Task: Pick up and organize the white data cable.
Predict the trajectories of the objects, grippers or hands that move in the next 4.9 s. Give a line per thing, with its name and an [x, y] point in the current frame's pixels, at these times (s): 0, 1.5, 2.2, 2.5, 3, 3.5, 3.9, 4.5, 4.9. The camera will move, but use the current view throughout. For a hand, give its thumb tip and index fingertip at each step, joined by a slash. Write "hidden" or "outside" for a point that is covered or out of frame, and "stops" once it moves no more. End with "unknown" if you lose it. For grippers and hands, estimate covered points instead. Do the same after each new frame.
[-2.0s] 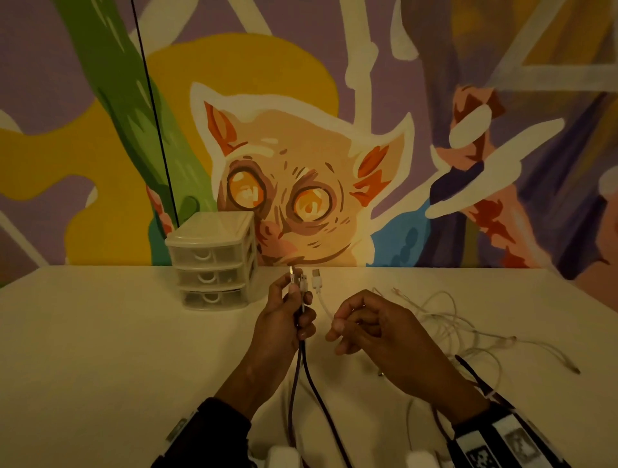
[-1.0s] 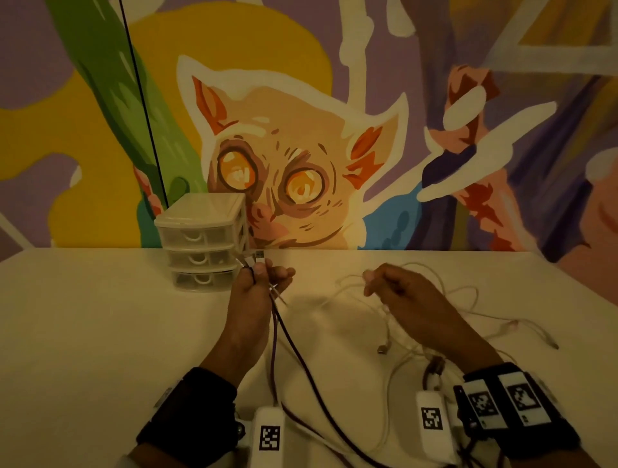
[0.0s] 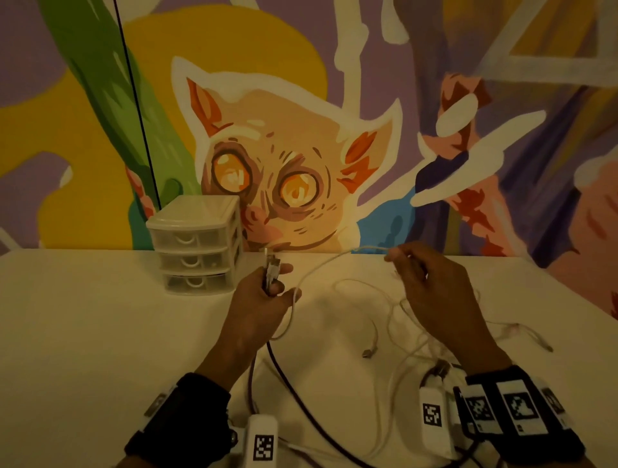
bundle of black, purple and white cables: [271, 357] [272, 364] [265, 366] [271, 361] [263, 371] [264, 331] [263, 323] [278, 306] [285, 315]
white data cable: [338, 256] [343, 301] [361, 234] [343, 283] [356, 259] [326, 334] [292, 336] [315, 287] hidden
left hand: [296, 284]/[294, 271] [320, 283]/[314, 251] [297, 269]/[305, 279] [289, 254]/[296, 240] [302, 266]/[305, 278] [267, 234]/[262, 260] [273, 214]/[256, 245] [274, 209]/[271, 211] [279, 205]/[272, 216]
right hand: [399, 250]/[390, 261] [373, 287]/[375, 293] [421, 246]/[412, 249] [392, 300]/[386, 311] [417, 255]/[415, 263] [384, 291]/[367, 268] [291, 325]/[282, 320] [296, 308]/[297, 257] [261, 345]/[264, 338]

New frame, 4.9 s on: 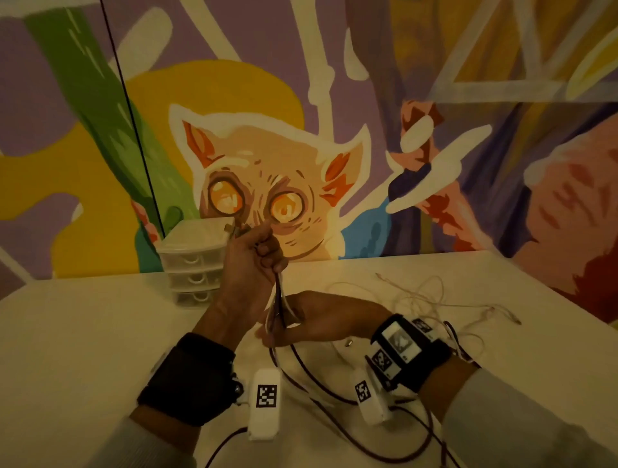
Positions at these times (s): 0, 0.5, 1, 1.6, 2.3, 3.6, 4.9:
bundle of black, purple and white cables: [282, 314] [326, 337] [282, 395] [278, 353] [289, 340] [266, 370] [302, 421]
thin white data cable: hidden hidden [356, 326] [334, 295] [320, 315] [324, 288] [342, 287]
left hand: [270, 227]/[265, 237] [225, 227]/[239, 241] [268, 269]/[293, 287] [261, 268]/[286, 291] [275, 274]/[286, 280] [313, 290]/[310, 292] [289, 288]/[303, 289]
right hand: [265, 339]/[266, 335] [413, 352]/[398, 349] [364, 323]/[345, 318] [336, 273]/[338, 274] [315, 295]/[321, 295] [334, 282]/[333, 278] [371, 280]/[377, 297]

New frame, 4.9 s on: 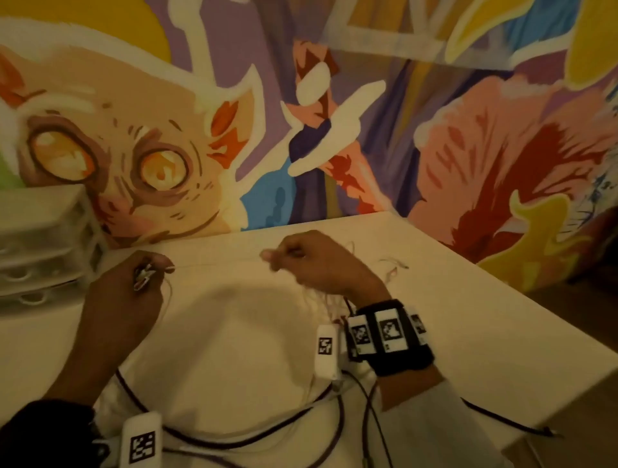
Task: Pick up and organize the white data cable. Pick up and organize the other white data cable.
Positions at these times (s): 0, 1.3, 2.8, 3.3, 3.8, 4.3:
bundle of black, purple and white cables: [183, 436] [225, 459] [207, 390] [157, 431] [130, 341] [216, 295]
thin white data cable: [222, 262] [246, 278] [268, 178] [247, 370] [163, 340] hidden
left hand: [160, 272]/[176, 271] [238, 299]/[240, 289] [114, 255]/[111, 261] [158, 242]/[174, 251] [101, 227]/[90, 258] [149, 236]/[133, 256]
right hand: [262, 248]/[272, 268] [240, 253]/[262, 267] [402, 78]/[405, 115] [272, 250]/[265, 240] [146, 370]/[140, 371] [235, 310]/[234, 310]

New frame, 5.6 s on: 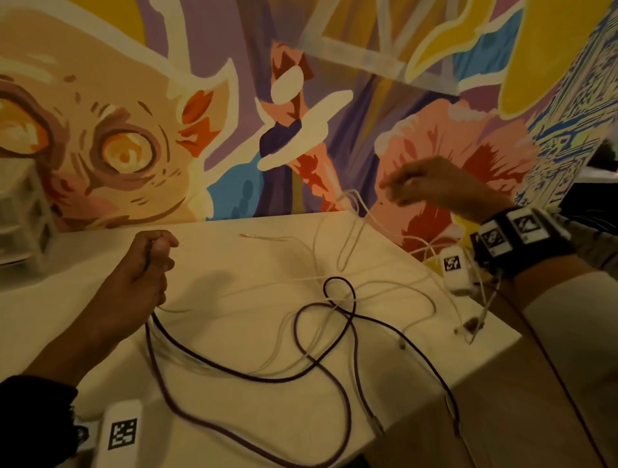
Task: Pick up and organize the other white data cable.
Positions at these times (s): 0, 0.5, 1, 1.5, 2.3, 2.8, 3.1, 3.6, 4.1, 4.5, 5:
bundle of black, purple and white cables: [227, 371] [207, 342] [155, 331] [146, 324] [129, 319] [136, 343] [124, 340] [137, 343] [137, 338] [151, 345] [144, 352]
white data cable: [367, 212] [333, 229] [123, 217] [96, 232] [163, 220] [132, 232] [160, 203] [145, 235] [160, 220] [154, 251] [151, 259]
left hand: [167, 234]/[181, 245] [89, 208]/[110, 213] [121, 226]/[147, 223] [129, 230]/[145, 245] [73, 216]/[83, 240] [185, 258]/[176, 268] [117, 232]/[107, 256] [178, 259]/[178, 243] [101, 240]/[103, 241] [172, 262]/[172, 261] [179, 261]/[184, 240]
right hand: [387, 194]/[382, 189] [315, 177]/[301, 159] [185, 241]/[176, 233] [159, 261]/[179, 245] [242, 210]/[264, 235] [193, 239]/[192, 257] [258, 205]/[270, 224] [203, 244]/[203, 268] [237, 221]/[241, 241] [203, 238]/[204, 255] [196, 257]/[199, 275]

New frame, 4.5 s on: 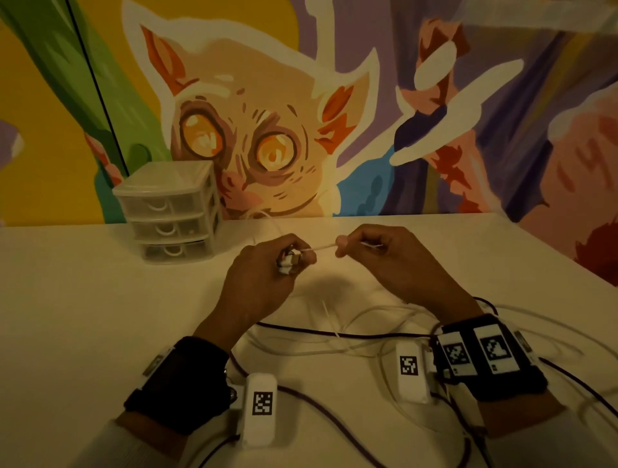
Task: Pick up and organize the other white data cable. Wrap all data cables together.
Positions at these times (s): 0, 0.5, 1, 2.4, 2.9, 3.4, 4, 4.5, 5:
bundle of black, purple and white cables: [290, 331] [285, 337] [281, 333] [317, 238] [328, 157] [348, 153] [389, 215] [336, 218] [366, 176]
white data cable: [325, 247] [322, 249] [338, 205] hidden hidden hidden hidden hidden hidden
left hand: [311, 255]/[311, 254] [319, 256]/[323, 235] [282, 223]/[279, 217] [298, 67]/[283, 126] [205, 23]/[208, 100] [145, 64]/[138, 121] [403, 264]/[372, 215] [304, 217]/[277, 223] [353, 189]/[323, 203]
right hand: [344, 235]/[343, 252] [335, 253]/[336, 272] [384, 207]/[369, 210] [290, 240]/[291, 260] [408, 173]/[429, 187] [483, 156]/[497, 173] [392, 224]/[393, 234] [491, 134]/[481, 148] [375, 247]/[378, 177]

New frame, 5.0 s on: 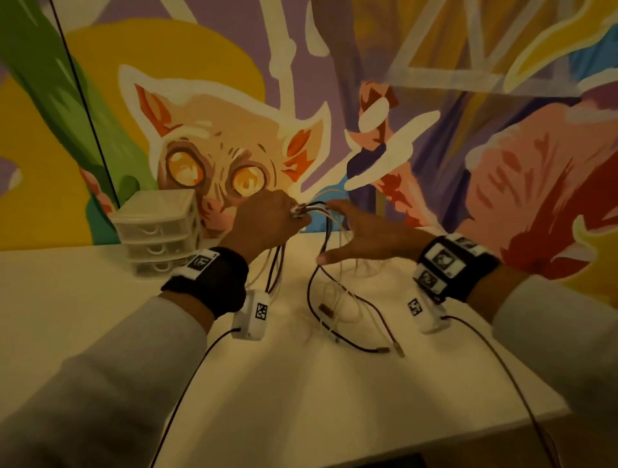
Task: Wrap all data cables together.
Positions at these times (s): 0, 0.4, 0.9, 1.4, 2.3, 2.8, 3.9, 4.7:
bundle of black, purple and white cables: [314, 208] [305, 210] [317, 196] [292, 298] [295, 319] [241, 279] [255, 272] [240, 282]
left hand: [306, 217]/[283, 228] [278, 215]/[255, 224] [263, 211]/[243, 221] [288, 182]/[267, 203] [220, 239]/[233, 254] [224, 239]/[235, 250] [247, 243]/[270, 249] [225, 242]/[235, 254]
right hand: [319, 259]/[324, 208] [334, 225]/[346, 217] [380, 189]/[381, 192] [303, 277]/[298, 226] [245, 293]/[256, 265] [246, 273]/[248, 293] [251, 275]/[246, 289] [242, 274]/[237, 298]

